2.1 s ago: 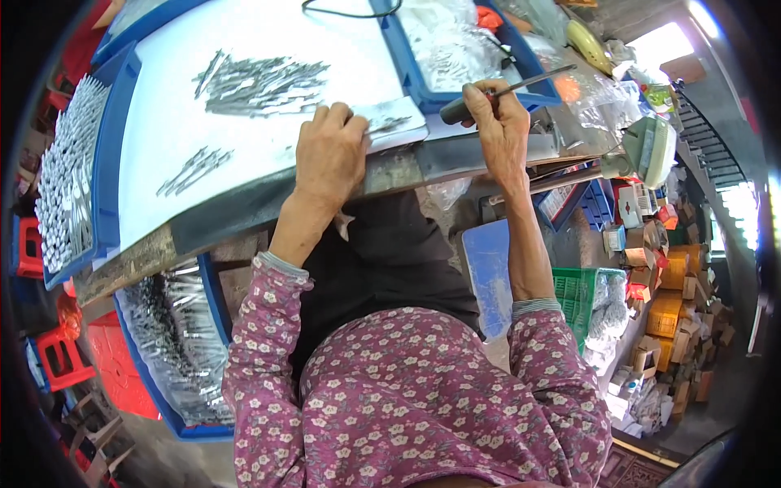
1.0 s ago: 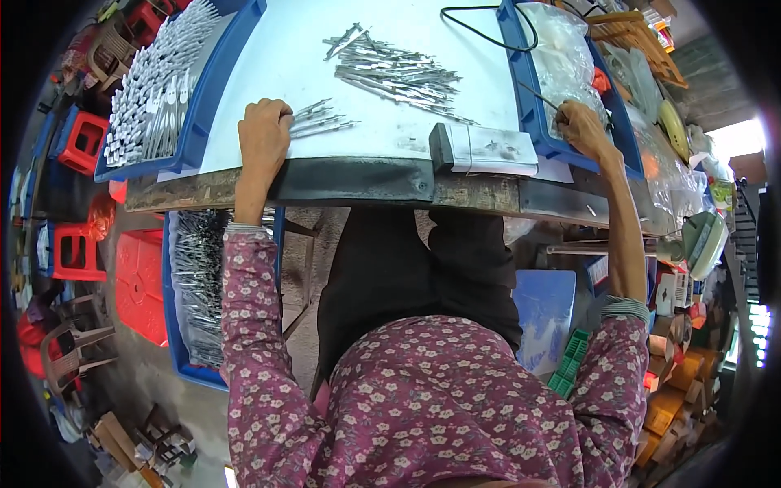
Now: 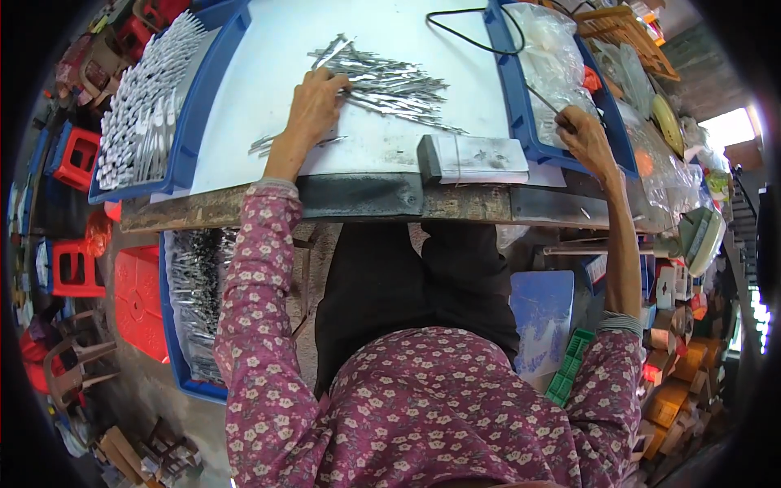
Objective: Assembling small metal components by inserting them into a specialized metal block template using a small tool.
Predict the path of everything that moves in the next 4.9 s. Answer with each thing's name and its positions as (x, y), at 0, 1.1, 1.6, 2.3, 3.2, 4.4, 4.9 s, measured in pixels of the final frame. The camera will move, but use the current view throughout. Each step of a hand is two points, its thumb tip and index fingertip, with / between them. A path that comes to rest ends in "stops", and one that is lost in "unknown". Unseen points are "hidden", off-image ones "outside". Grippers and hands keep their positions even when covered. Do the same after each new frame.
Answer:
dark-handled screwdriver-like tool: (556, 112) (570, 136) (537, 161) (505, 199) (487, 242) (538, 125) (560, 128)
thin metal strip: hidden (403, 123) (458, 198) (455, 197) (453, 199) (473, 162) (474, 161)
small white plastic piece: hidden (539, 137) (499, 179) (469, 186) (462, 201) hidden hidden
left hand: (331, 99)/(343, 86) (369, 122)/(370, 115) (445, 200)/(442, 195) (455, 205)/(460, 182) (462, 210)/(465, 185) (450, 163)/(444, 161) (450, 163)/(446, 158)
right hand: (560, 128)/(563, 122) (545, 138)/(540, 119) (510, 177)/(499, 164) (488, 198)/(479, 183) (493, 217)/(482, 207) (493, 125)/(487, 108) (508, 125)/(521, 117)

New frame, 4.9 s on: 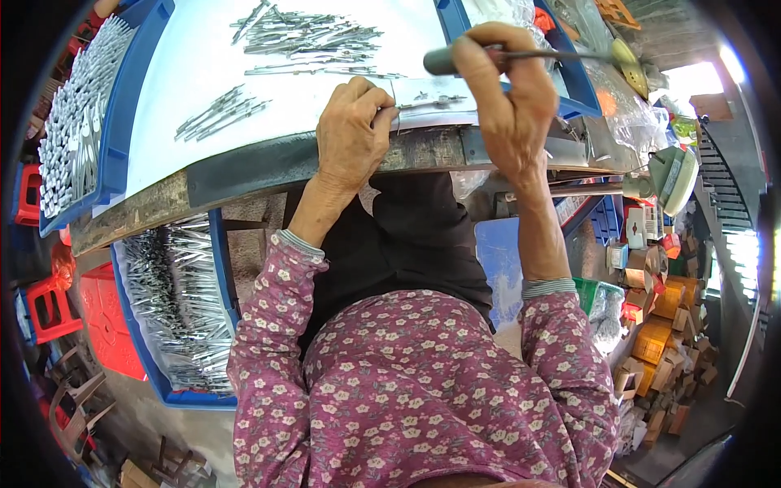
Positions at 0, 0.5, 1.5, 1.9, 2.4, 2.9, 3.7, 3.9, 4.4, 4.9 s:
dark-handled screwdriver-like tool: (512, 56) (549, 61) (497, 47) (495, 52) (503, 56) (513, 53) (538, 66) (512, 68) (501, 78) (497, 83)
thin metal strip: (417, 106) (416, 108) (345, 93) (228, 107) (212, 103) (212, 98) hidden hidden hidden hidden
thin metal strip: hidden hidden hidden hidden hidden hidden hidden (285, 74) (281, 78) (348, 102)
small white plastic piece: hidden hidden hidden hidden hidden hidden (495, 54) (474, 66) (463, 79) (457, 87)
left hand: (390, 112)/(386, 107) (390, 112)/(386, 110) (327, 100)/(326, 98) (206, 124)/(206, 118) (196, 117)/(193, 116) (188, 116)/(198, 101) (267, 79)/(274, 64) (265, 87)/(267, 72) (253, 87)/(258, 78) (316, 109)/(326, 95)
right hand: (449, 57)/(465, 48) (481, 51)/(489, 50) (515, 66)/(508, 57) (514, 66)/(507, 59) (518, 72)/(519, 63) (521, 63)/(518, 50) (497, 67)/(493, 45) (472, 79)/(467, 56) (461, 78)/(455, 66) (463, 78)/(463, 85)

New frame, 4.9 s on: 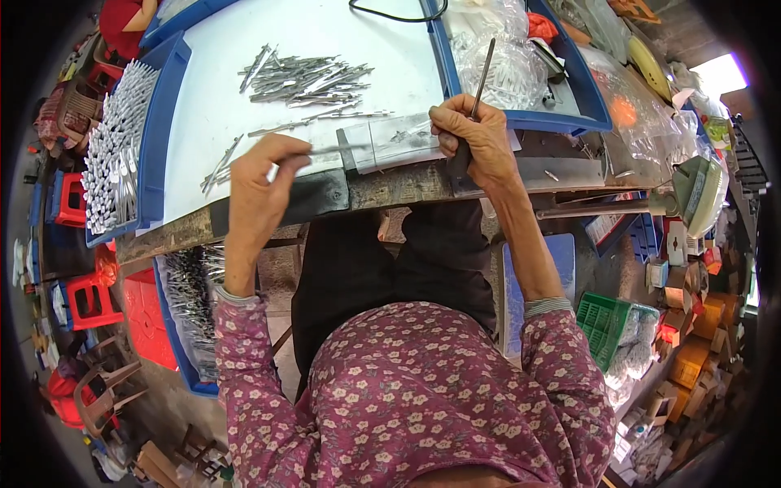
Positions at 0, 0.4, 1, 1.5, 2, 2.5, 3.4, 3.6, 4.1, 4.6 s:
dark-handled screwdriver-like tool: (475, 110) (474, 118) (464, 161) (457, 168) (445, 190) (425, 219) (417, 149) (456, 99) (434, 100) (470, 89)
thin metal strip: (327, 150) (409, 181) (391, 188) (385, 189) (381, 176) (383, 173) (392, 140) (395, 141) (390, 144) (397, 143)
small white plastic piece: (433, 120) (429, 146) (400, 172) (396, 174) (391, 171) (388, 175) hidden hidden hidden hidden
left hand: (300, 158)/(306, 147) (384, 181)/(390, 173) (386, 189)/(388, 174) (386, 192)/(385, 175) (388, 186)/(385, 160) (390, 185)/(389, 159) (375, 147)/(370, 143) stops
right hand: (437, 110)/(440, 116) (431, 133)/(441, 137) (413, 183)/(425, 178) (410, 188)/(416, 179) (414, 188)/(407, 174) (419, 189)/(403, 178) (433, 143)/(414, 135) (419, 118)/(408, 107) (397, 123)/(407, 103) (427, 100)/(440, 90)

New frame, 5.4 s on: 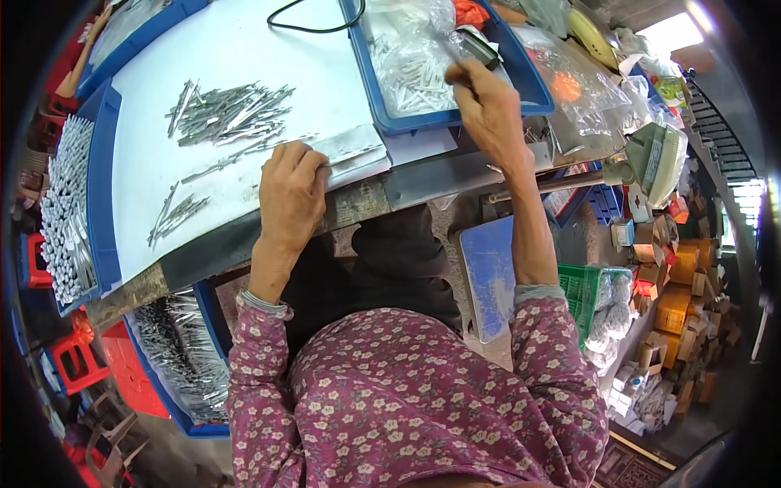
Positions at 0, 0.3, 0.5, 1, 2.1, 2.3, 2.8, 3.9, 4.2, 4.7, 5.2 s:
dark-handled screwdriver-like tool: (456, 59) (413, 73) (422, 74) (418, 73) (433, 71) (462, 59) (474, 61) (432, 89) (426, 95) (398, 122) (367, 165)
thin metal strip: (347, 159) (301, 162) (244, 184) (167, 202) hidden hidden hidden hidden hidden hidden hidden
thin metal strip: (210, 170) (210, 170) (210, 170) (210, 170) (210, 170) (210, 170) (226, 158) (339, 168) (342, 171) (334, 171) (315, 176)
small white plastic piece: hidden hidden hidden hidden hidden hidden hidden (384, 116) (376, 122) (354, 135) (325, 156)
left hand: (321, 170)/(321, 161) (276, 182)/(274, 175) (229, 206)/(224, 200) (175, 222)/(172, 218) (168, 205)/(170, 194) (187, 185)/(188, 170) (199, 175)/(201, 164) (314, 174)/(315, 165) (320, 179)/(322, 168) (317, 178)/(318, 157) (310, 181)/(308, 151)
right hand: (457, 81)/(454, 72) (432, 82)/(435, 79) (441, 82)/(442, 78) (441, 86)/(441, 78) (436, 82)/(440, 75) (444, 68)/(452, 63) (435, 71)/(432, 51) (387, 110)/(382, 81) (381, 115)/(370, 107) (366, 136)/(342, 122) (360, 161)/(325, 147)

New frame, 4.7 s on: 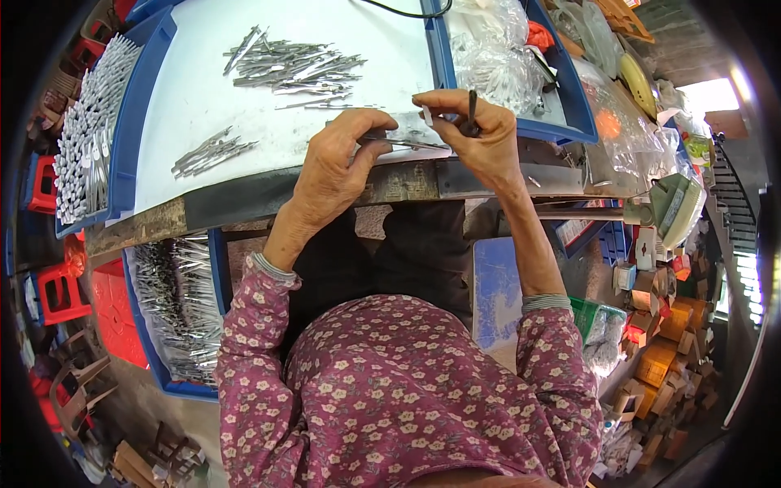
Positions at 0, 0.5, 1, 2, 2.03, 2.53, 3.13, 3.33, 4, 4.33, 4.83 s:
dark-handled screwdriver-like tool: (471, 115) (437, 146) (417, 197) (414, 142) (411, 138) (414, 89) (460, 88) (431, 108) (518, 74) (456, 76) (469, 84)
thin metal strip: (406, 143) (390, 141) (384, 141) (386, 132) (386, 133) (381, 135) (392, 132) (383, 133) (400, 133) (310, 127) (223, 132)
small white plastic piece: (427, 116) (397, 127) (383, 140) hidden hidden hidden hidden hidden hidden hidden hidden
left hand: (383, 146)/(390, 127) (374, 148)/(382, 118) (384, 150)/(392, 110) (364, 133)/(372, 116) (364, 135)/(367, 122) (364, 141)/(363, 136) (363, 141)/(362, 135) (361, 138)/(360, 136) (374, 139)/(380, 131) (289, 139)/(290, 132) (204, 143)/(204, 137)
right hand: (437, 120)/(419, 100) (428, 141)/(404, 118) (432, 165)/(403, 140) (431, 137)/(406, 124) (428, 133)/(404, 120) (387, 116)/(390, 97) (422, 92)/(437, 84) (423, 105)/(436, 97) (509, 83)/(505, 75) (478, 88)/(469, 81) (485, 93)/(482, 87)

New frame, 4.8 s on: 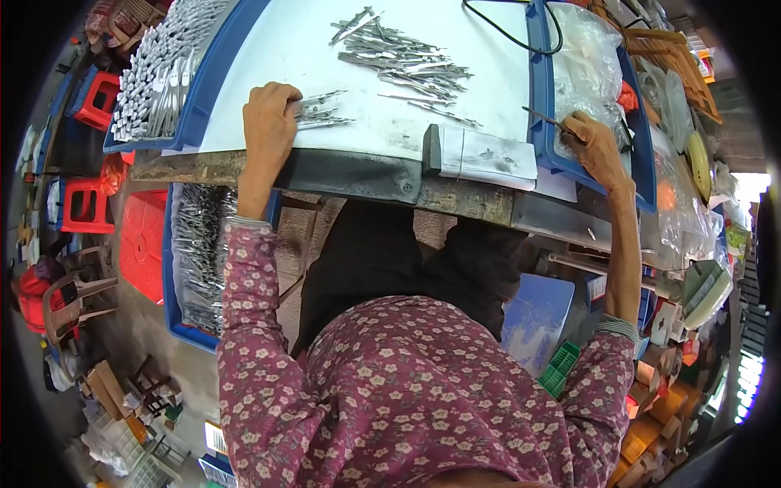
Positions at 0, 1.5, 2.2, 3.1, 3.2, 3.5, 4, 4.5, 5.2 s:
dark-handled screwdriver-like tool: (559, 126) (552, 139) (539, 165) (498, 208) (497, 205) (495, 165) (522, 120) (513, 133) (568, 140)
thin metal strip: (406, 98) (420, 102) (465, 125) (480, 160) (479, 158) (481, 150) (474, 155) (474, 156) (485, 155)
small white plastic piece: hidden (517, 137) (500, 137) (483, 160) (482, 157) hidden hidden hidden hidden
left hand: (295, 103)/(297, 97) (380, 105)/(391, 96) (429, 120)/(435, 109) (467, 157)/(480, 143) (466, 155)/(478, 140) (461, 149)/(466, 139) (461, 155)/(462, 148) stops
right hand: (571, 139)/(570, 132) (519, 154)/(519, 132) (517, 166)/(514, 145) (513, 192)/(497, 168) (513, 191)/(497, 167) (513, 168)/(498, 150) (490, 129)/(489, 109) (488, 139)/(508, 138) (528, 134)/(540, 133)

